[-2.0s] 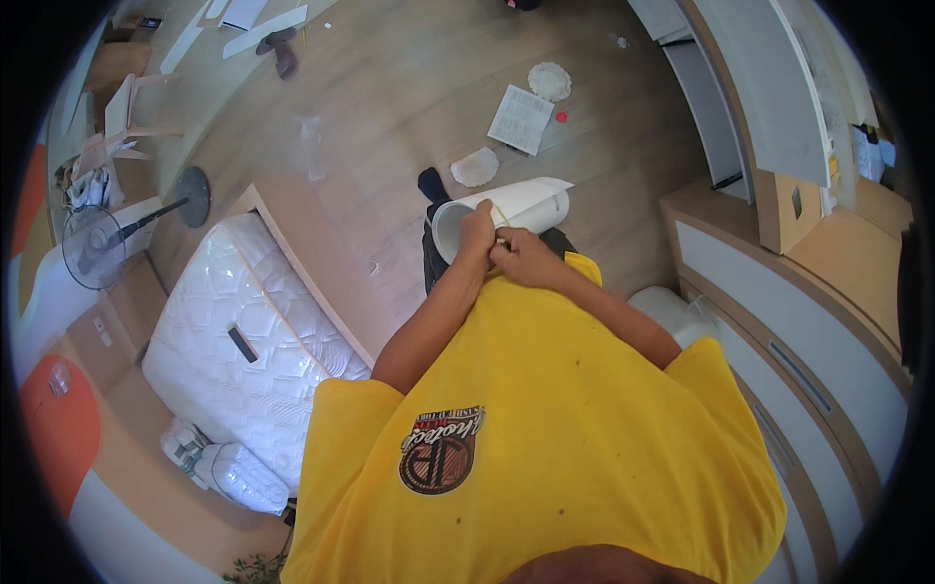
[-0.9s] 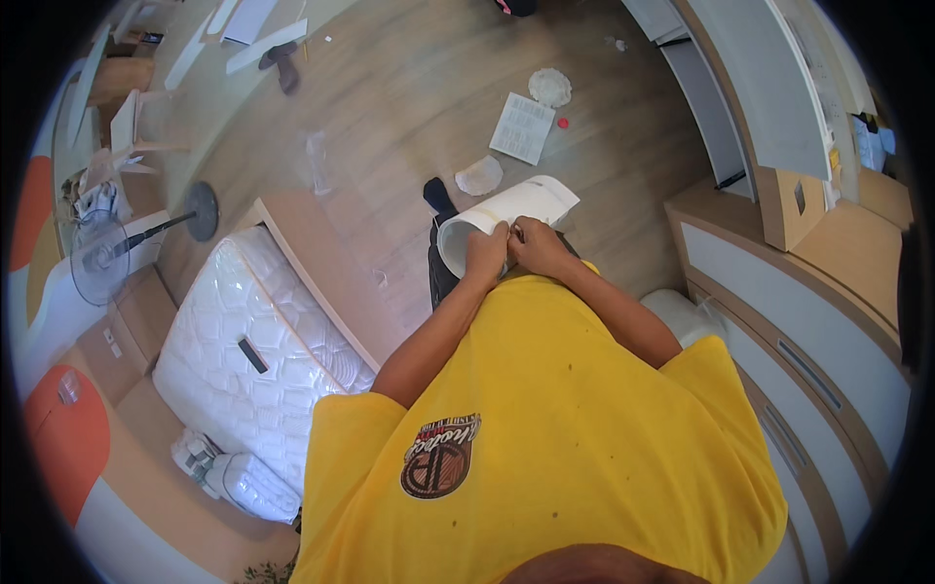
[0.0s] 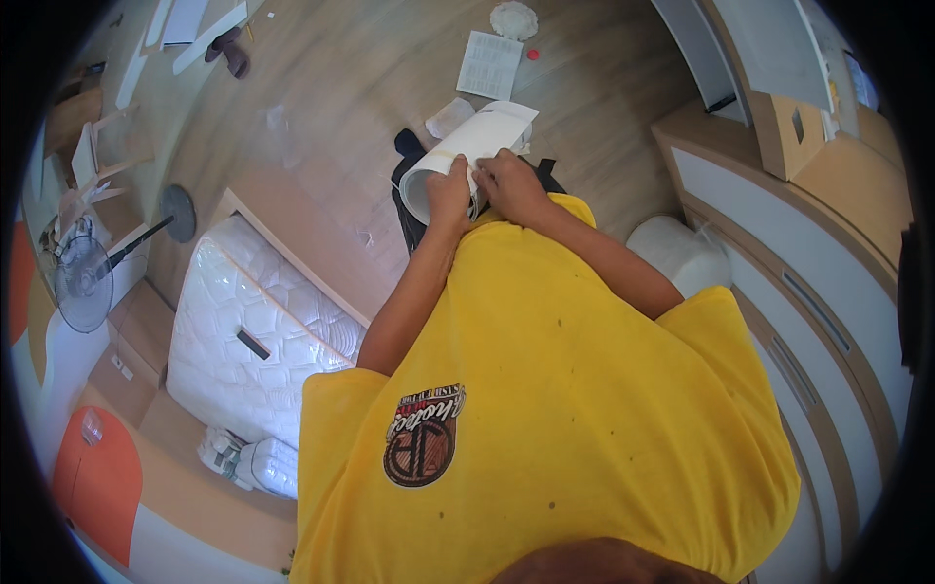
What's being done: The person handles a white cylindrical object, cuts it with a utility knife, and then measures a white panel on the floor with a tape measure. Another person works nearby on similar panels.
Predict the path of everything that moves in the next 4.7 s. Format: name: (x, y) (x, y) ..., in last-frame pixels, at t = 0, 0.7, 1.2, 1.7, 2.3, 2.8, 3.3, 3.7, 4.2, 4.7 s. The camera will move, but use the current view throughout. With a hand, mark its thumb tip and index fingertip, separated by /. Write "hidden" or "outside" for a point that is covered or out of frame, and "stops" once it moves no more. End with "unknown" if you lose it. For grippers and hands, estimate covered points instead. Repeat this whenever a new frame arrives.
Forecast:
rolled white laminate sheet: (469, 152) (395, 127) (321, 69) (303, 21) outside (233, 14) (208, 4) outside outside outside
crumpled strip of masking tape: hidden hidden hidden hidden (352, 27) outside outside outside outside outside
left hand: (458, 155)/(466, 163) (411, 134)/(416, 146) (310, 90)/(326, 95) (298, 48)/(312, 60) (325, 15)/(330, 26) (236, 32)/(250, 43) (221, 35)/(236, 42) outside/(254, 3) outside outside
right hand: (483, 171)/(480, 166) (412, 142)/(427, 149) (339, 76)/(341, 72) (302, 37)/(316, 40) (333, 6)/(340, 18) outside outside outside outside outside

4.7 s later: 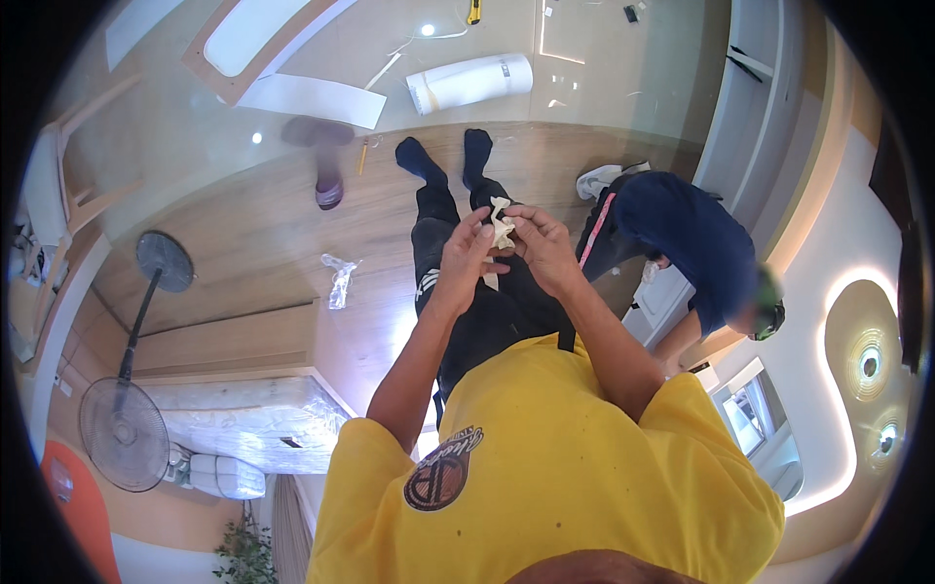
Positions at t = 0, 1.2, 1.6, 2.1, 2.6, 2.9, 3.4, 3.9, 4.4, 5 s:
crumpled strip of masking tape: (501, 225) (487, 205) (477, 209) (512, 160) (575, 159) (582, 206) (598, 247) (549, 228) hidden hidden
left hand: (485, 221)/(494, 213) (484, 231)/(482, 218) (474, 223)/(473, 213) (493, 199)/(467, 155) (540, 189)/(539, 200) (511, 141)/(513, 149) (574, 231)/(576, 228) (392, 191)/(392, 187) (395, 201)/(394, 202) (413, 100)/(396, 110)
right hand: (519, 219)/(506, 211) (489, 239)/(477, 204) (504, 236)/(498, 205) (541, 222)/(558, 151) (608, 233)/(585, 161) (669, 321)/(622, 265) (598, 290)/(615, 245) (553, 230)/(554, 224) (634, 59)/(647, 34) (481, 15)/(496, 8)

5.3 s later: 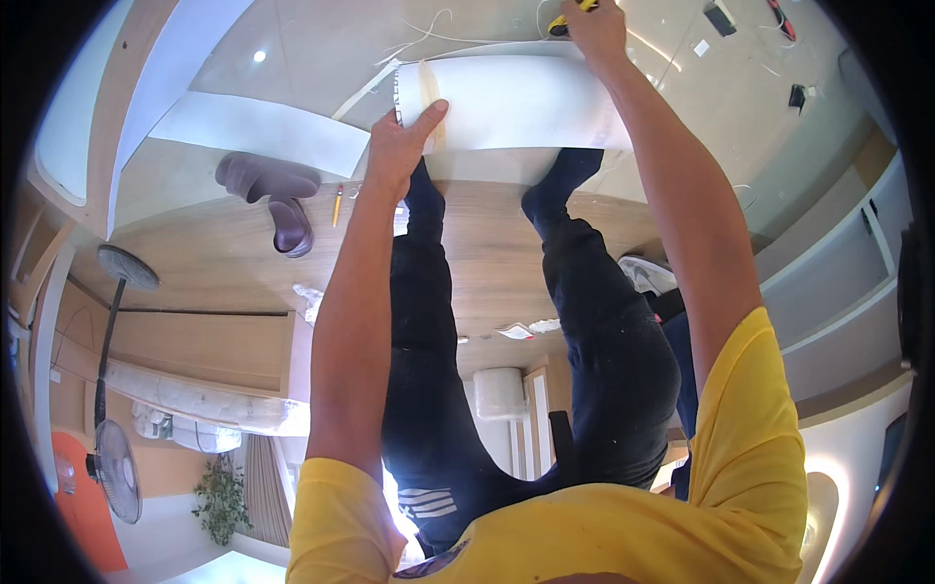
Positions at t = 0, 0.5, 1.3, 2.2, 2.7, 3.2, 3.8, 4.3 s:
rolled white laminate sheet: (511, 102) (518, 157) (541, 161) (549, 163) (554, 159) (551, 162) (555, 169) (555, 160)
yellow utility knife: (570, 16) (590, 196) (549, 124) (554, 119) (605, 144) (559, 119) (650, 152) (549, 113)
left hand: (438, 105)/(426, 103) (501, 188)/(483, 164) (497, 179)/(481, 155) (506, 179)/(485, 159) (503, 177)/(485, 153) (514, 183)/(491, 159) (509, 195)/(493, 170) (509, 173)/(486, 150)
right hand: outside/(579, 0) (580, 187)/(575, 153) (538, 130)/(534, 104) (549, 129)/(543, 102) (588, 149)/(587, 122) (558, 129)/(551, 101) (633, 157)/(633, 134) (552, 129)/(548, 101)

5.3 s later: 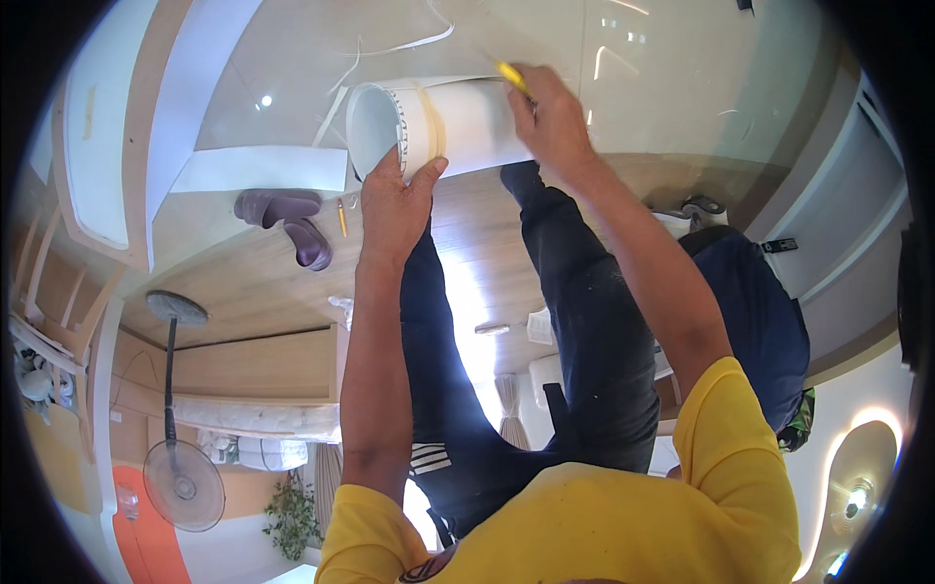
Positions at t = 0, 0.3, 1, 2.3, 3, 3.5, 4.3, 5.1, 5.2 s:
rolled white laminate sheet: (453, 128) (455, 124) (467, 143) (453, 143) (497, 110) (482, 108) (470, 108) (475, 116) (476, 116)
yellow utility knife: (511, 76) hidden hidden outside outside (439, 130) (441, 123) (456, 119) (456, 118)
left hand: (440, 158)/(428, 143) (443, 157)/(429, 143) (476, 201)/(465, 183) (416, 209)/(401, 192) (449, 169)/(432, 153) (452, 157)/(445, 153) (453, 149)/(444, 146) (461, 147)/(449, 145) (461, 146)/(449, 144)
right hand: (509, 92)/(509, 67) (492, 44)/(496, 21) (469, 135)/(468, 144) (502, 109)/(497, 101) outside (479, 132)/(465, 116) (489, 124)/(463, 106) (502, 120)/(473, 102) (503, 118)/(472, 101)

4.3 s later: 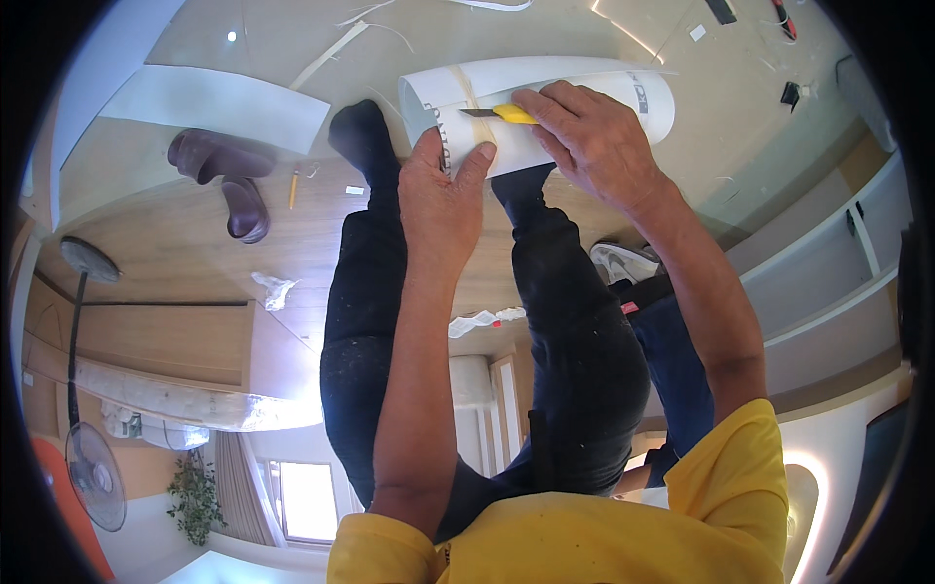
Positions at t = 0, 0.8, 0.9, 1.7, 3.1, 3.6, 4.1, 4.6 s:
rolled white laminate sheet: (529, 105) (536, 117) (537, 118) (524, 114) (519, 118) (524, 118) (530, 128) (535, 132)
yellow utility knife: (511, 114) (540, 118) (539, 117) (535, 104) (488, 111) (496, 110) (514, 110) (527, 111)
left hand: (493, 147)/(475, 137) (508, 148)/(487, 139) (509, 148)/(488, 138) (489, 137)/(468, 124) (474, 140)/(413, 104) (474, 139)/(421, 103) (483, 148)/(433, 111) (493, 152)/(442, 113)
right hand: (540, 131)/(525, 99) (559, 132)/(543, 101) (560, 131)/(543, 100) (547, 122)/(535, 92) (515, 142)/(508, 104) (526, 143)/(513, 106) (533, 136)/(521, 104) (550, 134)/(535, 101)

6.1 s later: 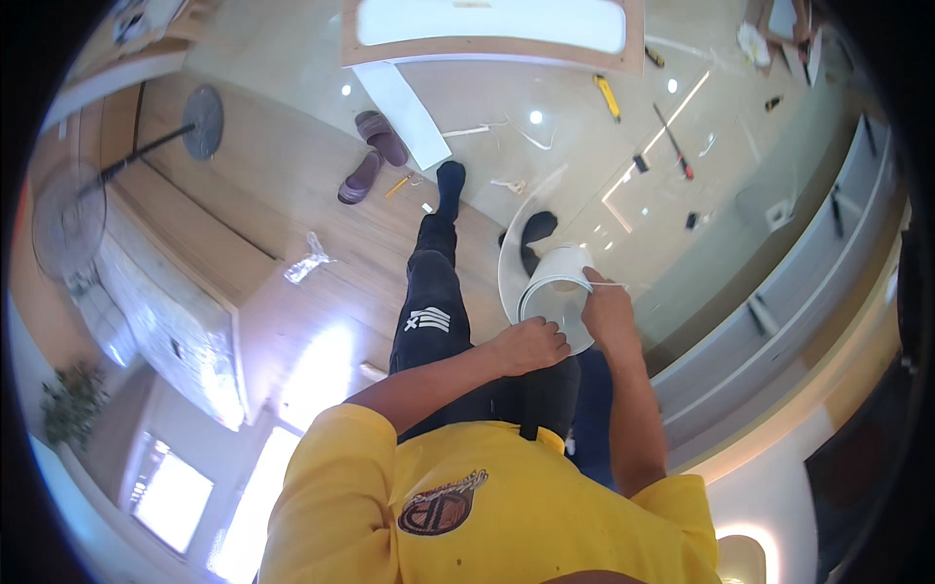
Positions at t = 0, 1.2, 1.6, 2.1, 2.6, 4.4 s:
rolled white laminate sheet: (555, 292) (375, 343) (393, 329) (412, 349) (351, 428) (343, 489)
left hand: (550, 354)/(552, 350) (324, 382)/(297, 383) (379, 425)/(377, 414) (411, 422)/(406, 412) (355, 493)/(354, 485) (369, 530)/(371, 527)
right hand: (594, 294)/(589, 270) (464, 339)/(468, 310) (478, 300)/(478, 271) (447, 295)/(451, 259) (366, 362)/(369, 355) (276, 440)/(275, 437)

